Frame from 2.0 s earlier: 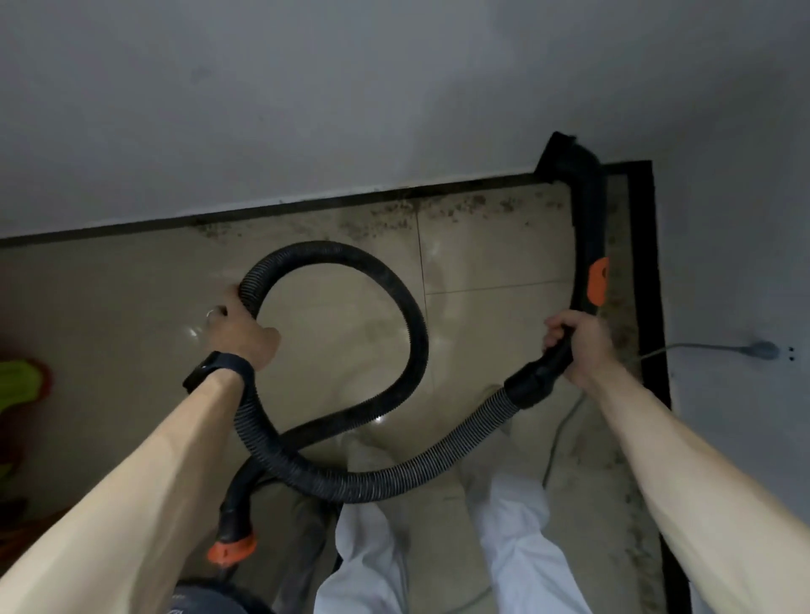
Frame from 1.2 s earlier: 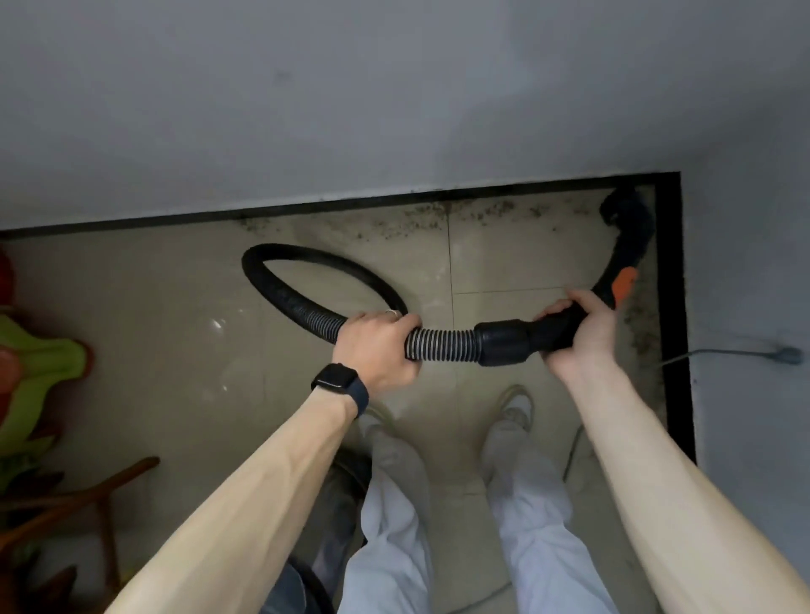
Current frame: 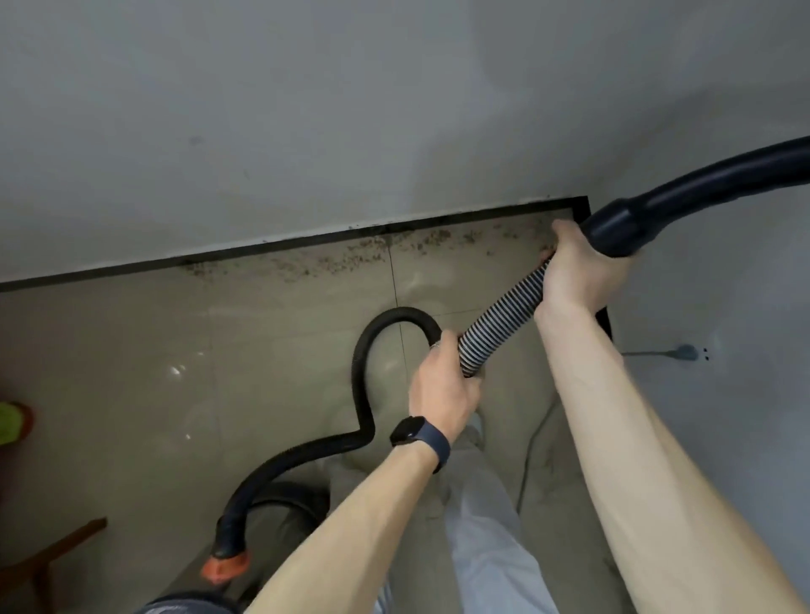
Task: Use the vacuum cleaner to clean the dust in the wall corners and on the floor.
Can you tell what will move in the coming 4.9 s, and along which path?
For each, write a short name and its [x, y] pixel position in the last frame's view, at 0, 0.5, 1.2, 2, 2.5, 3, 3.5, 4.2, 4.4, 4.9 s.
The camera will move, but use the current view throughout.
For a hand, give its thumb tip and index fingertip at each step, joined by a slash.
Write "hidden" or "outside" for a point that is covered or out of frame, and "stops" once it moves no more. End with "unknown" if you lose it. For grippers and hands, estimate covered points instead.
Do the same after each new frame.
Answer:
black vacuum hose with orange-trimmed handle and brush nozzle: [620, 228] [512, 251] [499, 287] [253, 391] [192, 428] [237, 420] [269, 371] [331, 385] [315, 378] [312, 371]
left hand: [486, 369]/[467, 351] [453, 440]/[446, 421] [385, 394]/[401, 386] [217, 355]/[206, 371] [164, 387]/[152, 401] [206, 370]/[205, 377] [236, 340]/[264, 347] [259, 340]/[248, 335] [254, 348]/[243, 346] [232, 397]/[233, 385]
right hand: [553, 219]/[599, 232] [475, 262]/[521, 253] [458, 295]/[478, 294] [282, 422]/[292, 400] [235, 469]/[245, 448] [254, 466]/[258, 457] [265, 386]/[271, 379] [318, 394]/[322, 387] [302, 387]/[305, 380] [301, 390]/[304, 377]

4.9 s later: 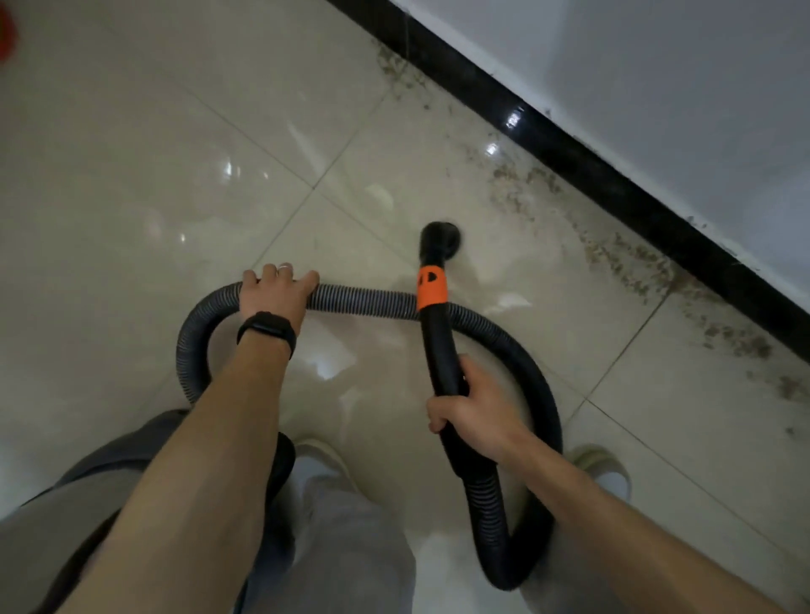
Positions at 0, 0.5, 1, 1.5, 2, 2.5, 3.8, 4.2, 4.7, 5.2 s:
black vacuum hose with orange-trimmed handle and brush nozzle: [449, 384] [362, 368] [385, 308] [427, 308] [435, 298] [412, 274] [403, 243] [411, 315] [441, 390] [543, 282]
left hand: [290, 292]/[306, 275] [258, 303]/[249, 283] [304, 258]/[312, 237] [298, 264]/[306, 235] [323, 250]/[299, 246] [293, 255]/[287, 239] [270, 235]/[277, 221] [281, 248]/[289, 221] [377, 261]/[397, 234] [346, 264]/[355, 251]
right hand: [430, 420]/[439, 388] [347, 412]/[354, 385] [359, 335]/[373, 312] [364, 252]/[381, 247] [381, 257]/[389, 237] [363, 224]/[377, 208] [356, 188]/[375, 169] [370, 255]/[386, 242] [412, 328]/[430, 319] [528, 224]/[513, 213]

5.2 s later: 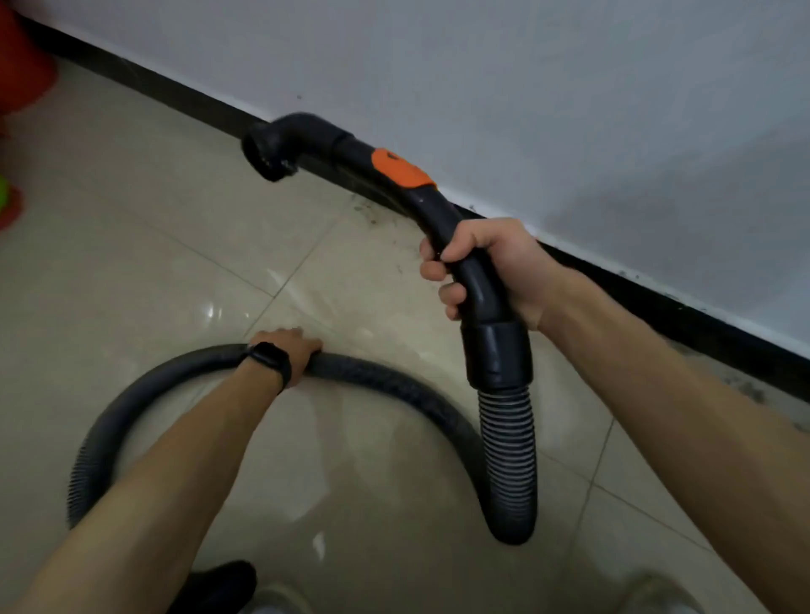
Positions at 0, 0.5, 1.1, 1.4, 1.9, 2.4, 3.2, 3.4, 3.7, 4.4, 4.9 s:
black vacuum hose with orange-trimmed handle and brush nozzle: [494, 339] [470, 324] [379, 330] [353, 318] [266, 345] [196, 397] [279, 351] [304, 337] [305, 313] [301, 305] [311, 307]
left hand: [304, 362]/[315, 349] [169, 392]/[167, 381] [324, 351]/[322, 375] [333, 340]/[360, 339] [254, 394]/[244, 373] [174, 447]/[162, 442] [269, 387]/[261, 364] [292, 362]/[288, 347] [298, 339]/[293, 325] [309, 330]/[304, 317] [313, 347]/[313, 348]
right hand: [442, 259]/[429, 255] [405, 222]/[415, 230] [369, 253]/[381, 265] [362, 249]/[365, 265] [322, 310]/[318, 310] [252, 349]/[263, 361] [333, 291]/[335, 298] [352, 272]/[352, 277] [345, 247]/[344, 253] [304, 239]/[318, 243] [310, 261]/[321, 264]

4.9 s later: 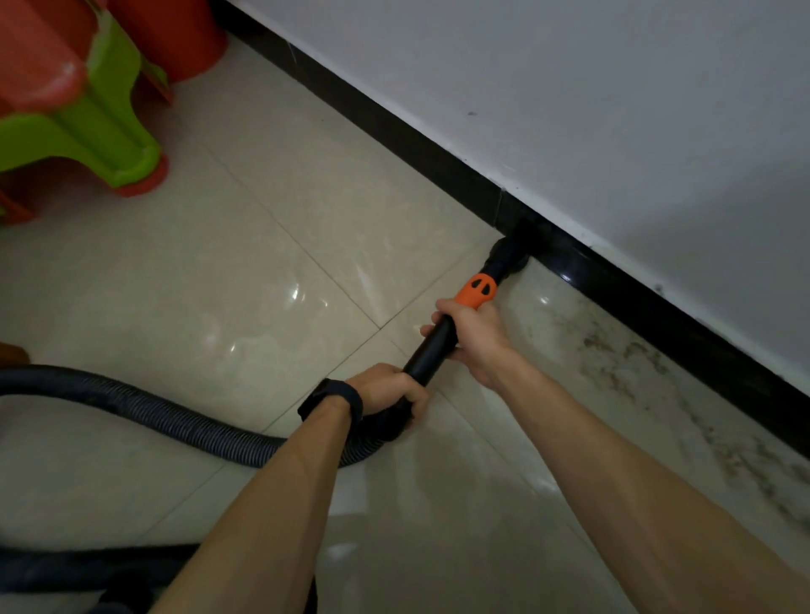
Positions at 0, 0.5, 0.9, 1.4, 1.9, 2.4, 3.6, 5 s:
black vacuum hose with orange-trimmed handle and brush nozzle: [425, 361] [379, 465] [462, 442] [471, 411] [428, 372] [429, 380] [455, 523] [464, 482]
left hand: [420, 417]/[418, 414] [335, 512]/[346, 492] [466, 491]/[440, 463] [469, 446]/[453, 430] [422, 391]/[414, 384] [426, 408]/[424, 393] [408, 539]/[417, 522] [440, 510]/[445, 490]
right hand: [435, 305]/[443, 307] [455, 416]/[463, 423] [513, 362]/[515, 368] [494, 352]/[501, 357] [446, 319]/[451, 319] [458, 316]/[472, 320] [570, 506]/[578, 520] [560, 423]/[560, 435]

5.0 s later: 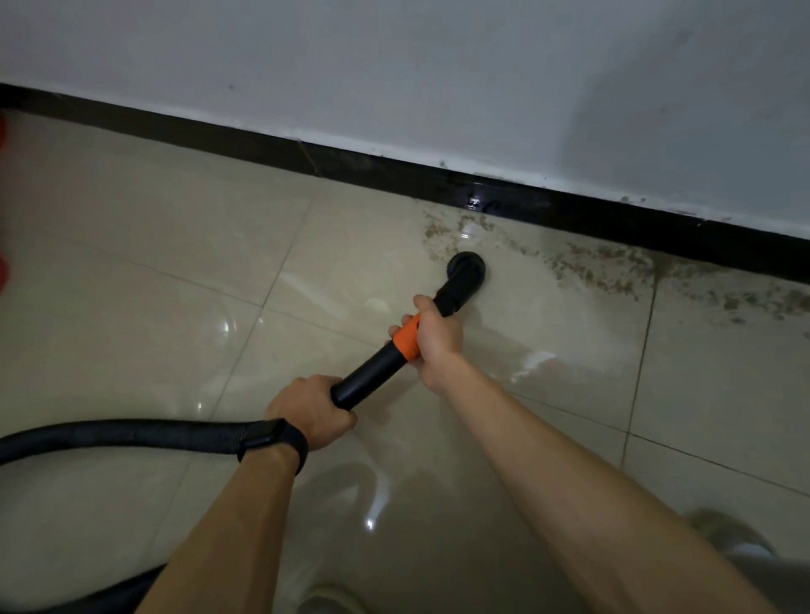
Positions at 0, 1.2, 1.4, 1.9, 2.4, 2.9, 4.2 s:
black vacuum hose with orange-trimmed handle and brush nozzle: [358, 384] [358, 345] [356, 337] [349, 329] [376, 378] [379, 365] [372, 330]
left hand: [350, 413]/[350, 398] [353, 366]/[345, 358] [351, 354]/[340, 344] [360, 339]/[331, 339] [383, 397]/[351, 388] [385, 385]/[356, 373] [384, 341]/[353, 341]
right hand: [412, 304]/[416, 312] [391, 264]/[394, 270] [390, 258]/[391, 263] [375, 240]/[375, 253] [428, 301]/[419, 320] [417, 293]/[415, 310] [396, 257]/[412, 266]

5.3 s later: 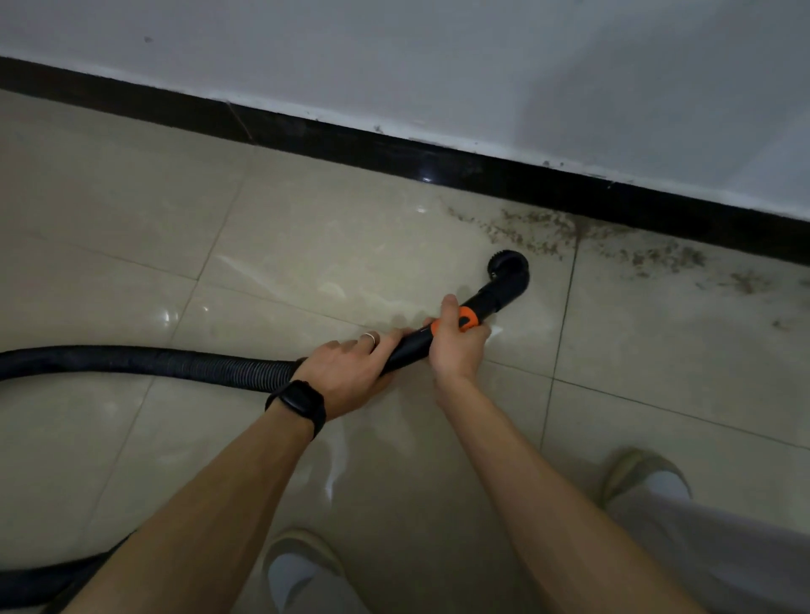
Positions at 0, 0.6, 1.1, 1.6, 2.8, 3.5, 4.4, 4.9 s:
black vacuum hose with orange-trimmed handle and brush nozzle: [406, 349] [346, 336] [349, 305] [344, 305] [373, 343] [381, 299] [415, 371] [377, 343]
left hand: [398, 365]/[404, 323] [339, 351]/[334, 320] [334, 322]/[331, 289] [329, 328]/[324, 298] [353, 359]/[352, 336] [365, 315]/[360, 288] [397, 377]/[398, 352] [359, 354]/[359, 331]
right hand: [452, 298]/[459, 316] [392, 272]/[401, 288] [396, 236]/[410, 247] [381, 236]/[392, 245] [412, 296]/[423, 296] [414, 247]/[423, 250] [471, 338]/[481, 340] [430, 303]/[440, 305]

